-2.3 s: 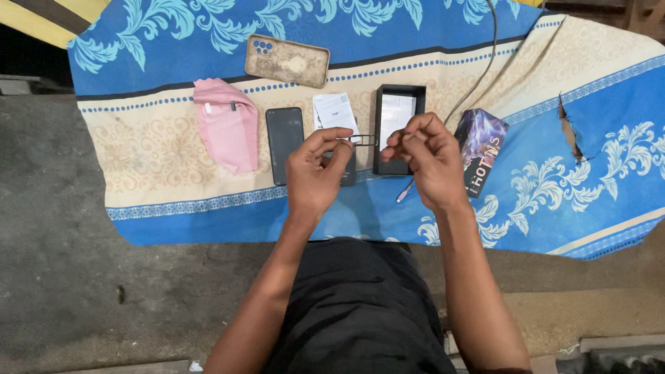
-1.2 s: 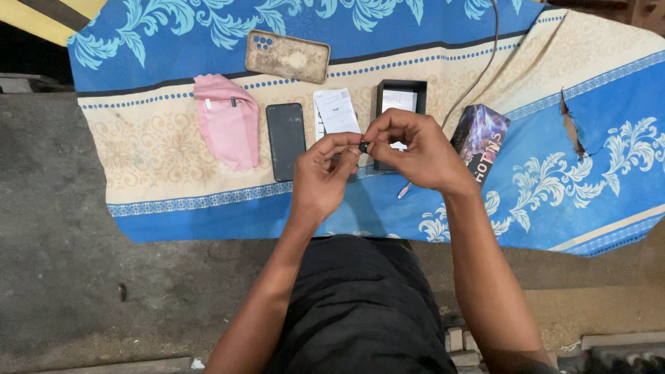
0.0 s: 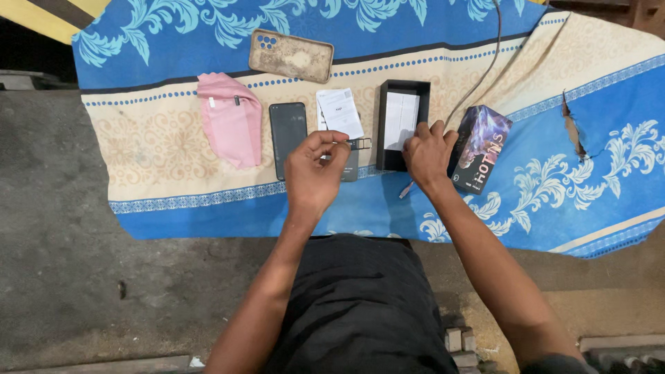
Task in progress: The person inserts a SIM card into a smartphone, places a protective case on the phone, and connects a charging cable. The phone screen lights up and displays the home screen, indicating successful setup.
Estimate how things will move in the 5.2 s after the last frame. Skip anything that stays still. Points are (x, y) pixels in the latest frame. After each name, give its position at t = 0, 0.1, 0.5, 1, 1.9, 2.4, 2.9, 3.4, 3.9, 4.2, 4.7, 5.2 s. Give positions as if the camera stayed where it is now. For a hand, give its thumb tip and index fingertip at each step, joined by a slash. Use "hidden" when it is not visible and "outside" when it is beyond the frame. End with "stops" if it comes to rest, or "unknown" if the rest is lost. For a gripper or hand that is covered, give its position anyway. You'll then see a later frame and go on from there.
SIM card tray: (357, 143) (357, 142) (354, 140) (350, 139) (354, 146) (353, 147) (336, 141) (287, 131) (240, 133) (241, 136) (258, 130) (276, 127)
small black memory card: (352, 144) (352, 143) (348, 140) (344, 140) (349, 146) (348, 147) (330, 141) (282, 132) (234, 135) (235, 137) (252, 132) (269, 128)
pink and white SIM card: hidden hidden hidden (390, 147) (367, 146) (364, 146) (345, 140) (295, 129) (248, 130) (249, 132) (266, 128) (284, 125)
black smartphone: (289, 139) (289, 139) (289, 139) (289, 139) (289, 139) (289, 139) (289, 139) (289, 139) (289, 139) (284, 133) (330, 139) (386, 148)
left hand: (344, 144)/(344, 137) (342, 144)/(344, 139) (339, 143)/(340, 136) (334, 141)/(335, 134) (339, 148)/(341, 140) (337, 146)/(339, 140) (321, 143)/(322, 135) (273, 134)/(273, 128) (226, 139)/(227, 133) (227, 139)/(228, 134) (243, 134)/(244, 129) (261, 128)/(261, 124)
right hand: (408, 150)/(412, 149) (407, 151)/(409, 149) (403, 145)/(411, 145) (389, 146)/(392, 144) (369, 147)/(372, 142) (366, 148)/(368, 142) (383, 142)/(381, 128) (348, 162)/(352, 152) (268, 164)/(317, 129) (276, 163)/(319, 129) (330, 172)/(347, 137) (382, 181)/(395, 145)

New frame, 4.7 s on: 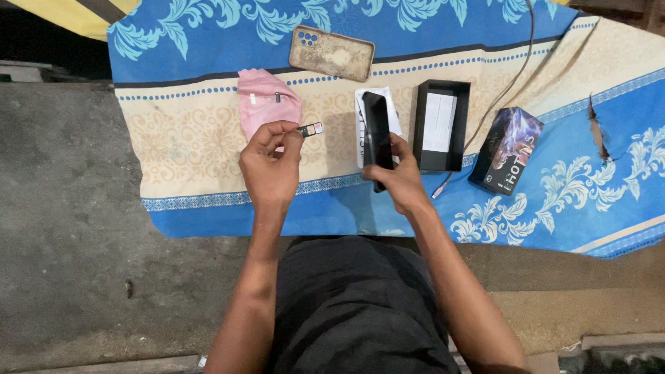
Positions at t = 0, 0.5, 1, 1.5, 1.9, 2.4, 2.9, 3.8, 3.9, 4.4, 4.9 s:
SIM card tray: (311, 130) (330, 127) (357, 132) (370, 131) (370, 132) (367, 132) (366, 131) (364, 127) (364, 127) (366, 128) (352, 131)
small black memory card: (304, 131) (324, 127) (350, 133) (364, 132) (363, 133) (360, 132) (361, 132) (357, 129) (357, 129) (359, 130) hidden
pink and white SIM card: (319, 128) (339, 125) (367, 130) (380, 129) (379, 130) (375, 130) (374, 129) (372, 124) (372, 124) (374, 126) hidden
black smartphone: (377, 139) (436, 150) (407, 155) (402, 157) (403, 156) (409, 152) (410, 153) (414, 163) (417, 164) (415, 149) (386, 149)
left hand: (296, 133)/(296, 128) (316, 127)/(315, 124) (342, 135)/(342, 130) (353, 134)/(354, 126) (353, 132)/(353, 125) (354, 137)/(354, 131) (354, 137)/(352, 131) (350, 133)/(349, 127) (349, 133)/(348, 127) (352, 134)/(351, 129) (345, 134)/(345, 130)
right hand: (368, 172)/(382, 137) (422, 182)/(433, 146) (386, 197)/(418, 129) (380, 204)/(415, 129) (381, 204)/(415, 129) (381, 198)/(433, 127) (380, 195)/(443, 129) (404, 211)/(411, 135) (409, 214)/(409, 138) (387, 196)/(441, 125) (368, 196)/(416, 127)

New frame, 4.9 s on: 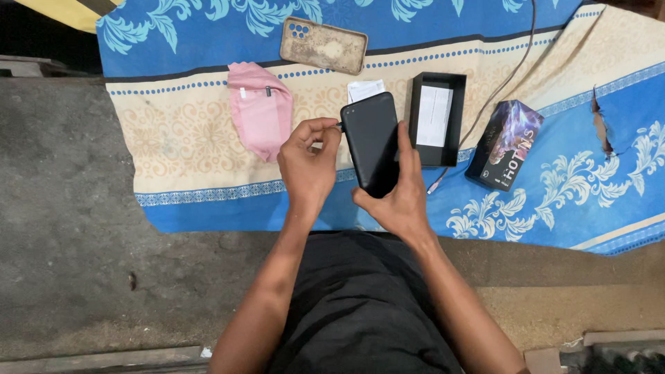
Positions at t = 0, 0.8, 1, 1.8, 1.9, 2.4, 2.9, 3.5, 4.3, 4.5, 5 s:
black smartphone: (372, 145) (339, 135) (337, 134) (337, 134) (337, 134) (337, 139) (335, 139) (335, 140) (334, 142) (336, 141) (353, 137)
black printed phone-shaped card: (368, 155) (368, 155) (368, 155) (368, 155) (368, 155) (368, 155) (376, 139) (372, 121) (322, 101) stops
left hand: (333, 129)/(334, 125) (316, 125)/(319, 121) (313, 121)/(317, 117) (316, 123)/(314, 115) (319, 124)/(315, 125) (319, 127)/(321, 127) (318, 127)/(321, 128) (318, 125)/(320, 125) (316, 129)/(317, 129) (319, 127)/(320, 127) (335, 148)/(334, 127)
right hand: (358, 192)/(406, 122) (330, 173)/(366, 117) (327, 169)/(362, 115) (326, 168)/(365, 115) (325, 168)/(365, 115) (360, 149)/(367, 128) (380, 153)/(398, 136) (394, 141)/(393, 135) (365, 135)/(362, 130) (359, 148)/(350, 139) (375, 148)/(367, 137)

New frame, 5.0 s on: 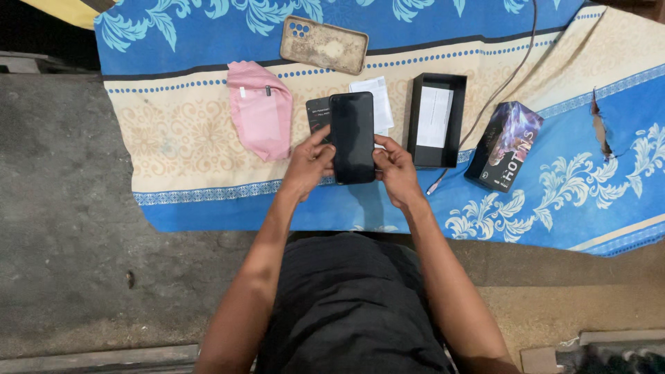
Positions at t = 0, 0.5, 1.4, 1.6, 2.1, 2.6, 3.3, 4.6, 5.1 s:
black smartphone: (352, 138) (367, 140) (366, 143) (370, 139) (395, 137) (395, 141) (424, 135) (365, 140) (368, 158)
beige phone case: (324, 45) (324, 45) (324, 45) (324, 45) (324, 45) (324, 32) (345, 127) (363, 142) (369, 159)
left hand: (334, 150)/(333, 128) (347, 160)/(344, 146) (347, 152)/(346, 154) (329, 126)/(328, 133) (312, 50)/(298, 68) (310, 34)/(300, 43) (317, 114)/(326, 112) (357, 142)/(352, 120) (358, 152)/(359, 133)
right hand: (374, 150)/(366, 138) (384, 154)/(378, 139) (385, 156)/(379, 140) (388, 153)/(382, 138) (415, 151)/(408, 135) (413, 154)/(406, 140) (436, 144)/(422, 132) (396, 156)/(392, 125) (398, 116)/(387, 100)

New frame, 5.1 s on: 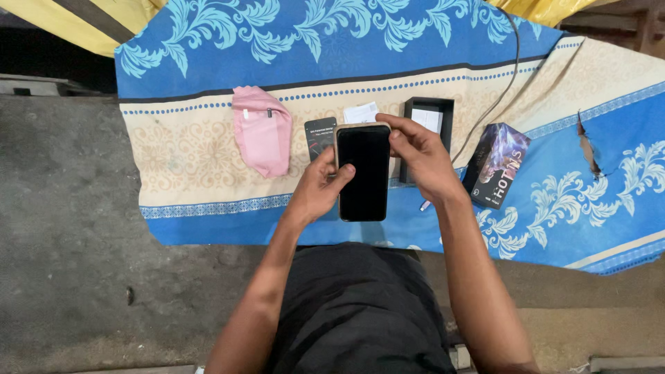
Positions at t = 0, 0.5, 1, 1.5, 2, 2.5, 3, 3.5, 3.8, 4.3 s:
black smartphone: (363, 172) (357, 162) (348, 152) (340, 140) (338, 129) (343, 139) (353, 151) (352, 152) (351, 145) (338, 148)
beige phone case: (363, 172) (356, 162) (348, 152) (340, 140) (338, 129) (343, 139) (353, 151) (352, 152) (355, 145) (338, 148)
left hand: (353, 168)/(354, 150) (348, 153)/(352, 145) (339, 140)/(343, 134) (328, 131)/(330, 119) (325, 127)/(322, 111) (330, 134)/(332, 120) (312, 125)/(337, 130) (312, 123)/(338, 130) (323, 126)/(337, 122) (305, 116)/(356, 109)
right hand: (389, 134)/(379, 120) (388, 144)/(377, 137) (377, 167)/(363, 169) (368, 182)/(359, 180) (362, 180)/(356, 181) (373, 173)/(367, 155) (367, 182)/(361, 169) (364, 184)/(360, 171) (358, 183)/(365, 159) (359, 190)/(369, 167)

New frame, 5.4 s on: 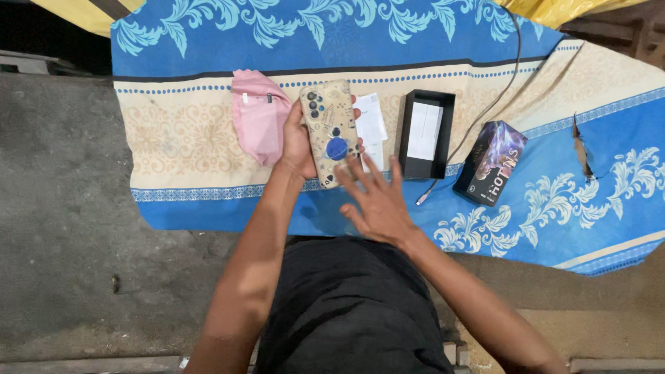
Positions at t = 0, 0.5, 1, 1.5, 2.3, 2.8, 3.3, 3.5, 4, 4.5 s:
black smartphone: (332, 134) (308, 153) (302, 165) (301, 166) (302, 171) (336, 176) (375, 168) (371, 165) (373, 149) (377, 145)
beige phone case: (332, 134) (308, 153) (302, 165) (301, 166) (302, 171) (336, 176) (375, 168) (371, 165) (373, 149) (377, 145)
open black box tray: (426, 134) (422, 133) (435, 71) stops
white paper leaflets: (371, 125) (371, 125) (371, 125) (361, 129) (384, 83) (376, 67) stops
charging cable: (505, 90) (505, 90) (505, 90) (505, 90) (505, 90) (505, 90) (505, 90) (508, 104) (494, 105) (487, 104)
left hand: (304, 97)/(352, 97) (273, 122)/(315, 117) (269, 133)/(311, 129) (267, 137)/(307, 133) (273, 139)/(311, 139) (321, 141)/(340, 148) (369, 158)/(363, 148) (366, 155)/(353, 141) (366, 149)/(332, 121) (368, 143)/(334, 124)
right hand: (346, 201)/(347, 165) (396, 170)/(456, 144) (410, 112)/(463, 81) (357, 142)/(390, 127) (388, 93)/(412, 75) (359, 181)/(352, 164) (414, 190)/(408, 174) (428, 202)/(420, 191) (432, 179)/(429, 180) (437, 182)/(432, 179)

